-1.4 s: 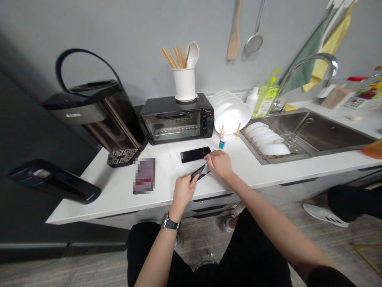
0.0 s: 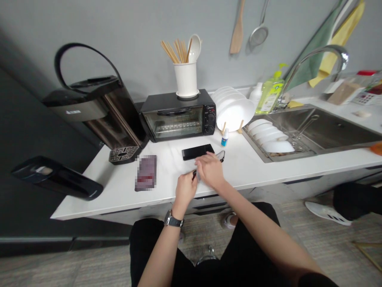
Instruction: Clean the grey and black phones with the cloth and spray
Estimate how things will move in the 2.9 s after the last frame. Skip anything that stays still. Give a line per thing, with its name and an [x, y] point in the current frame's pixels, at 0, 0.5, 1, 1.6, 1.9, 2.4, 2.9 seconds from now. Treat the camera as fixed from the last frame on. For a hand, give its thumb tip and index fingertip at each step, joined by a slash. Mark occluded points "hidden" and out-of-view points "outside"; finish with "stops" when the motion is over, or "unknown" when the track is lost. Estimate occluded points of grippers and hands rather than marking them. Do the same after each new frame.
grey cleaning cloth: [215, 157] [220, 162] [231, 158] [212, 144] [205, 152] [208, 154] [202, 161]
left hand: [195, 176]/[198, 180] [200, 173]/[200, 177] [207, 161]/[206, 157] [202, 161]/[205, 160] [203, 162]/[207, 164] [204, 164]/[206, 169] unknown
right hand: [198, 162]/[194, 165] [217, 151]/[216, 160] [242, 138]/[220, 139] [188, 164]/[186, 161] [192, 157]/[199, 152] [196, 160]/[200, 153] [194, 164]/[189, 159]

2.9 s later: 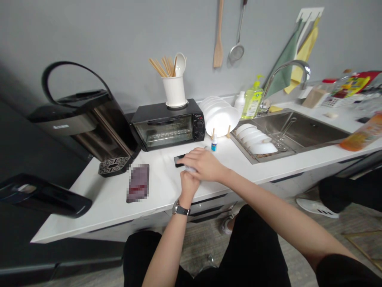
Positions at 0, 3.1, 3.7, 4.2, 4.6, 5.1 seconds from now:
grey smartphone: hidden [193, 169] [195, 169] [196, 172] [201, 177] [205, 174]
grey cleaning cloth: [193, 167] [187, 165] [193, 159] [191, 160] [216, 173] [194, 176]
right hand: [184, 171]/[180, 166] [181, 168]/[175, 160] [184, 166]/[188, 159] [182, 166]/[183, 160] [215, 155]/[211, 164] [176, 192]/[172, 180]

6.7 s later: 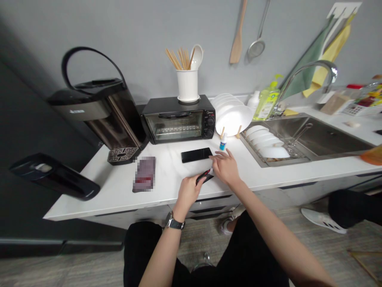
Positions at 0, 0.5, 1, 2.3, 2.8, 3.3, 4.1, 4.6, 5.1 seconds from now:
grey smartphone: [207, 175] [207, 175] [211, 171] [209, 174] [213, 172] [214, 171] [206, 176] [209, 168] hidden
grey cleaning cloth: [215, 165] [219, 168] [214, 166] [219, 167] [213, 167] [206, 174] [215, 169] [225, 164] [226, 150]
left hand: [203, 178]/[206, 176] [203, 179]/[207, 175] [200, 180]/[204, 181] [205, 177]/[207, 176] [201, 180]/[204, 182] [196, 179]/[200, 183] [201, 180]/[205, 180] [209, 164]/[211, 158] [205, 167]/[209, 169]
right hand: [212, 160]/[207, 160] [217, 159]/[213, 162] [202, 170]/[198, 167] [213, 158]/[212, 163] [200, 173]/[198, 167] [184, 186]/[180, 179] [206, 165]/[206, 168] [234, 147]/[216, 158] [195, 165]/[196, 159]

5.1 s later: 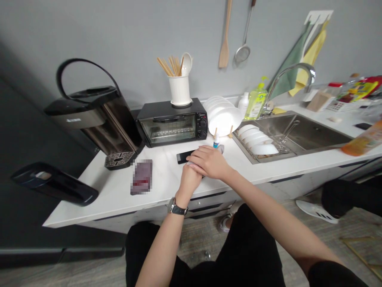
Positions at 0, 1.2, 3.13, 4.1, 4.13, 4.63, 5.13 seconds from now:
grey cleaning cloth: [216, 150] [205, 150] [198, 159] [200, 161] [199, 162] [199, 159] [200, 158]
right hand: [188, 166]/[189, 160] [191, 164]/[185, 162] [187, 169]/[183, 167] [194, 162]/[198, 160] [194, 163]/[196, 161] [193, 161]/[198, 158] [191, 161]/[199, 156]

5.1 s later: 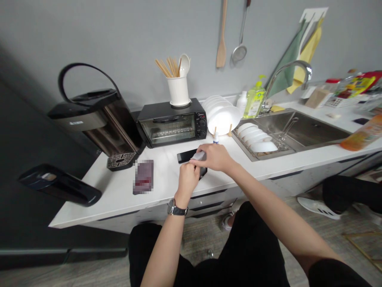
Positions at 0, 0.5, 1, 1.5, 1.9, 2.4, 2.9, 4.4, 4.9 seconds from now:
grey smartphone: [202, 169] [202, 174] [202, 180] [203, 176] [201, 176] [200, 176] [200, 175] [201, 176] [205, 175]
grey cleaning cloth: [199, 156] [199, 162] [230, 166] [227, 165] [224, 170] [204, 170] [214, 168] [214, 175] [197, 179]
left hand: [194, 164]/[198, 170] [195, 168]/[199, 170] [217, 182]/[209, 170] [195, 190]/[189, 169] [197, 190]/[187, 167] [195, 189]/[185, 165] [198, 190]/[187, 166] [197, 189]/[182, 163] [188, 191]/[183, 165]
right hand: [191, 160]/[198, 154] [193, 166]/[190, 160] [239, 155]/[224, 159] [223, 167]/[218, 159] [225, 173]/[219, 167] [197, 185]/[195, 172] [211, 182]/[211, 167] [213, 186]/[209, 171] [190, 199]/[184, 185]

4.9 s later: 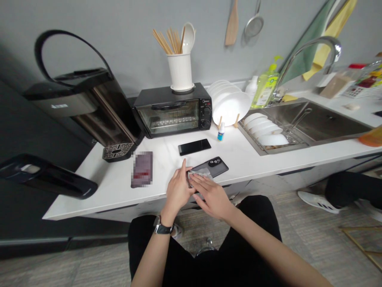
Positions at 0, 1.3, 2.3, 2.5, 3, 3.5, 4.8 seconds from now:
grey cleaning cloth: [200, 174] [210, 165] [195, 168] [201, 173] [197, 165] [215, 159] [213, 164]
left hand: [190, 185]/[185, 158] [196, 181]/[189, 158] [188, 181]/[187, 158] [193, 181]/[188, 157] [188, 176]/[189, 157] [199, 178]/[191, 156] [199, 179]/[190, 155]
right hand: [193, 196]/[186, 180] [196, 175]/[207, 158] [183, 184]/[188, 168] [200, 188]/[193, 176] [184, 177]/[189, 162] [207, 170]/[212, 155] [212, 180]/[207, 166]

